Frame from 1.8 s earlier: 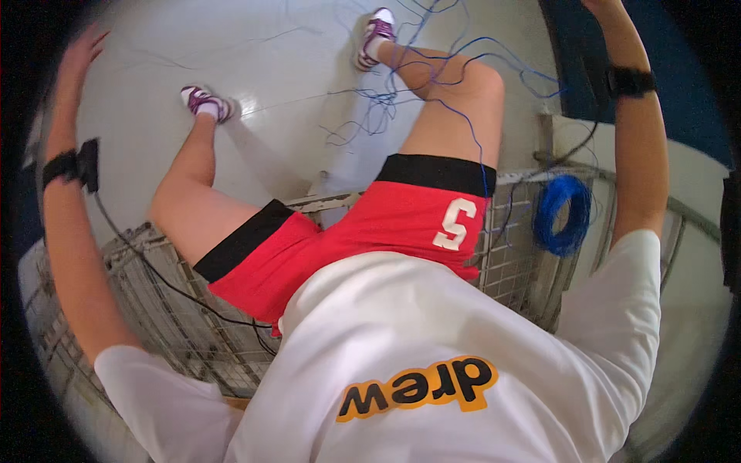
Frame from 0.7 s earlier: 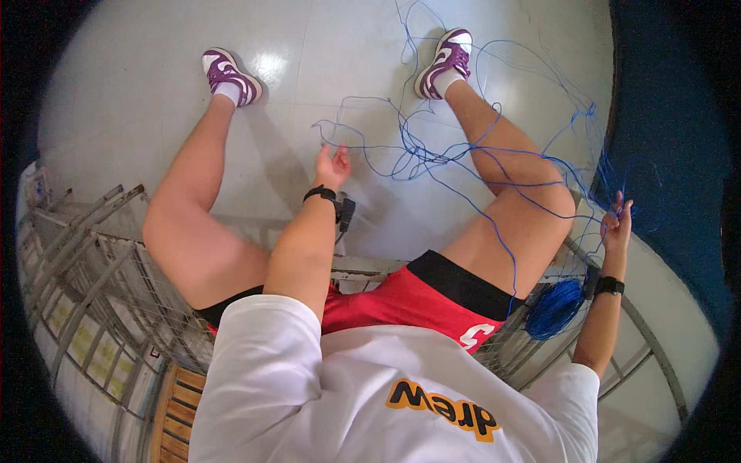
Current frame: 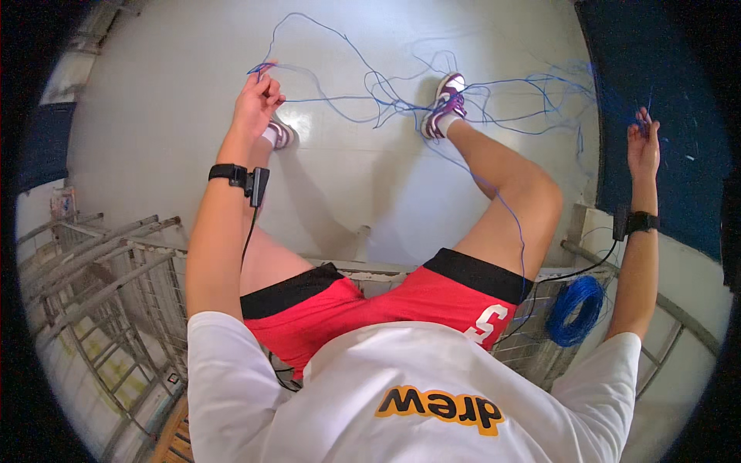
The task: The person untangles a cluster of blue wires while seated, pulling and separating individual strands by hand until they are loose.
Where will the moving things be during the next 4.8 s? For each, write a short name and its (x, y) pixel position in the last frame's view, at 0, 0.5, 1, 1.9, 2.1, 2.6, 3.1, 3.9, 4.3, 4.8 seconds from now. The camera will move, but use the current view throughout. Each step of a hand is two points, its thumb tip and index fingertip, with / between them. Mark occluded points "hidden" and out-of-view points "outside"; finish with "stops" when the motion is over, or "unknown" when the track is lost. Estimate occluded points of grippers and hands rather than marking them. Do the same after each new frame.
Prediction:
tangled blue wire: (428, 106) (378, 130) (435, 131) (439, 165) (441, 170) (467, 244) (469, 187) (478, 183) (397, 191) (385, 199)
left hand: (268, 73)/(277, 63) (207, 94)/(201, 81) (364, 207)/(352, 196) (358, 290)/(354, 288) (288, 227)/(282, 237) (438, 195)/(420, 168) (465, 176)/(446, 159) (452, 172)/(447, 169) (372, 189)/(367, 184) (361, 208)/(352, 204)
right hand: (654, 121)/(641, 106) (562, 171)/(561, 150) (416, 260)/(414, 226) (455, 225)/(440, 234) (551, 214)/(537, 221) (550, 353)/(521, 350) outside/(504, 460) (539, 418)/(522, 411) (467, 315)/(469, 315) (430, 272)/(445, 278)

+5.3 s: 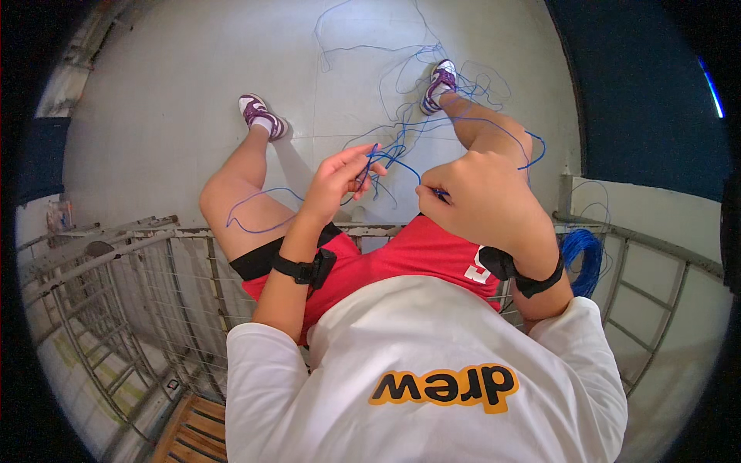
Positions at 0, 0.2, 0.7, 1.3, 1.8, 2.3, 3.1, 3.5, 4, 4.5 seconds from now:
tangled blue wire: (394, 145) (394, 146) (394, 143) (394, 155) (379, 136) (390, 157) (393, 135) (383, 122) (343, 92) (355, 109)
left hand: (366, 154)/(378, 145) (362, 154)/(377, 150) (372, 160)/(377, 158) (365, 160)/(378, 170) (343, 155)/(357, 154) (345, 196)/(359, 198) (353, 188)/(361, 194) (355, 164)/(357, 162) (356, 158)/(353, 149) (341, 137)/(338, 128)
right hand: (433, 188)/(443, 193) (435, 187)/(439, 190) (426, 201)/(436, 205) (454, 151)/(449, 172) (459, 169)/(451, 193) (445, 153)/(441, 157) (404, 183)/(408, 188) (404, 182)/(408, 188) (396, 184)/(403, 193) (370, 156)/(368, 145)

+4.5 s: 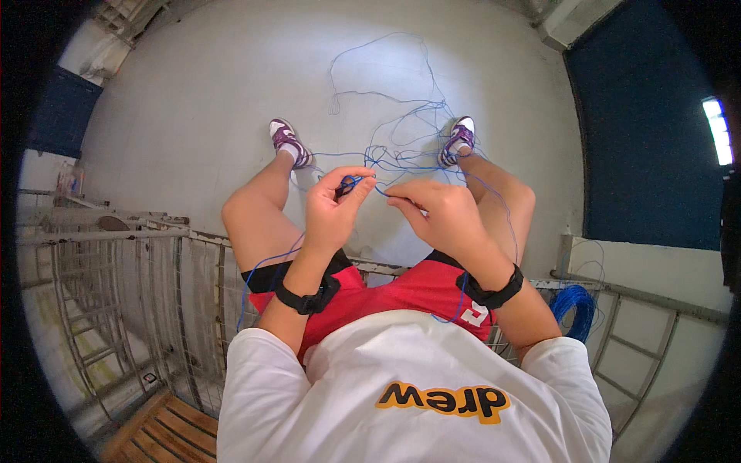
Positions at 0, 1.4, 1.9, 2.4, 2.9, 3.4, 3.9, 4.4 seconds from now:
tangled blue wire: (388, 156) (384, 178) (389, 182) (379, 175) (384, 178) (381, 181) (388, 181) (392, 194)
left hand: (372, 178)/(370, 170) (380, 206)/(380, 188) (365, 201)/(368, 205) (327, 169)/(334, 175) (339, 165)/(346, 172) (335, 163)/(337, 175) (337, 158)/(350, 175) (332, 157)/(346, 174)
right hand: (396, 198)/(395, 189) (404, 194)/(412, 186) (382, 200)/(376, 190) (428, 186)/(426, 169) (393, 205)/(388, 196) (421, 213)/(424, 211) (424, 213)/(424, 211) (413, 210)/(400, 209)

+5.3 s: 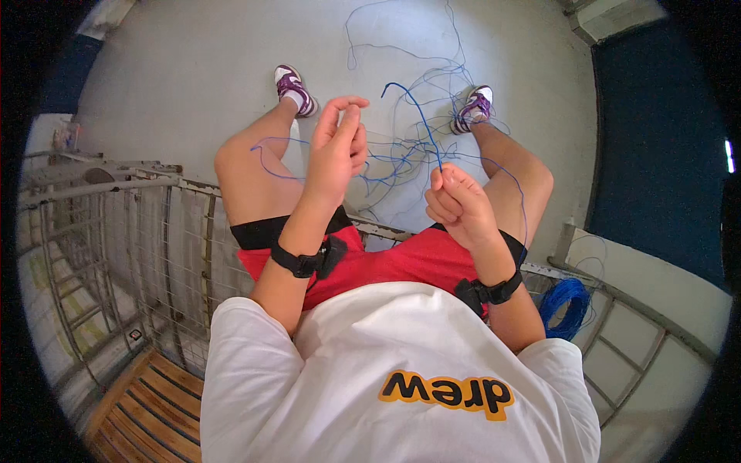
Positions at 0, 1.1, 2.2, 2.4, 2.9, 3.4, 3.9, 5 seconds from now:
tangled blue wire: (411, 150) (418, 144) (411, 145) (413, 134) (426, 142) (438, 101) (439, 94) (440, 108)
left hand: (357, 104)/(371, 108) (392, 153)/(401, 147) (362, 144)/(377, 147) (333, 120)/(333, 123) (392, 166)/(386, 132) (397, 112)/(385, 118) (335, 78)/(327, 105) (337, 104)/(329, 139)
right hand: (448, 168)/(437, 183) (511, 146)/(494, 157) (502, 135)/(489, 139) (572, 131)/(554, 130) (680, 206)/(664, 182) (697, 291)/(693, 266) (691, 280)/(685, 246) (496, 100)/(516, 74)

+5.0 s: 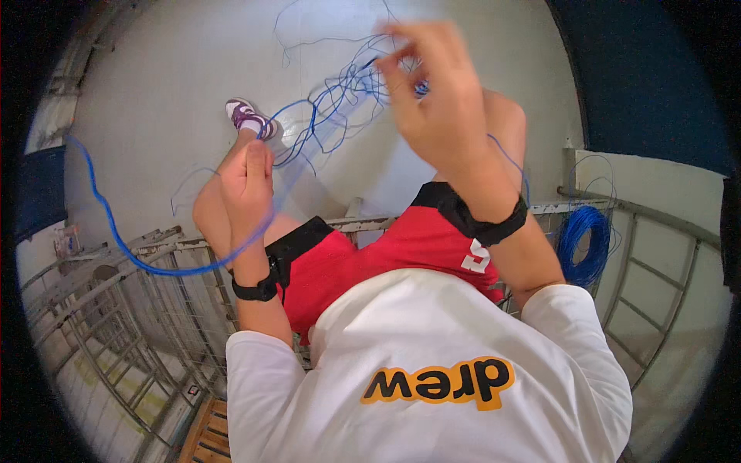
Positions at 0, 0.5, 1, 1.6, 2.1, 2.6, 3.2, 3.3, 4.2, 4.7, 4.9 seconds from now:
tangled blue wire: (342, 98) (328, 110) (300, 111) (265, 105) (283, 95) (278, 111) (325, 133) (332, 137) (401, 107) (398, 82) (382, 76)
left hand: (254, 137)/(264, 170) (256, 140)/(271, 170) (204, 143)/(226, 167) (121, 185)/(141, 190) (187, 136)/(202, 144) (221, 119)/(230, 123) (284, 143)/(270, 147) (297, 154)/(278, 158) (410, 120)/(405, 123) (379, 96)/(383, 104) (359, 81)/(363, 91)
right hand: (390, 64)/(395, 26) (345, 126)/(345, 116) (349, 142)/(355, 137) (412, 166)/(398, 156) (408, 168)/(397, 169) (489, 121)/(479, 119) (610, 147)/(594, 147) (613, 159)/(596, 158) (636, 229)/(610, 233) (542, 204)/(525, 209) (496, 208)/(488, 211)

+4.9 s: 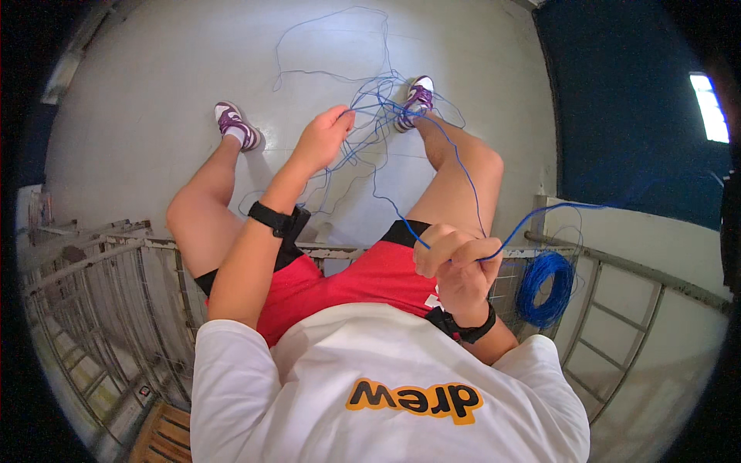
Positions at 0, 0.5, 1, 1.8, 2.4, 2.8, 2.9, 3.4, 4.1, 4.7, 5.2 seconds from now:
tangled blue wire: (376, 113) (347, 90) (326, 89) (333, 55) (357, 58) (370, 76) (377, 84) (381, 134) (379, 144) (365, 147) (360, 140)
left hand: (351, 111)/(352, 122) (312, 56)/(314, 65) (313, 38)/(315, 45) outside outside outside (284, 13)/(294, 9) (346, 237)/(360, 220) (380, 116)/(380, 110) (276, 101)/(270, 101) (116, 63)/(110, 71)
right hand: (468, 255)/(460, 257) (434, 251)/(429, 269) (432, 270)/(449, 291) (398, 204)/(411, 206) (381, 144)/(393, 153) (402, 103)/(407, 94) (406, 101)/(413, 88) (437, 93)/(425, 89) (410, 107)/(400, 111) (459, 96)/(435, 94) (477, 102)/(456, 96)

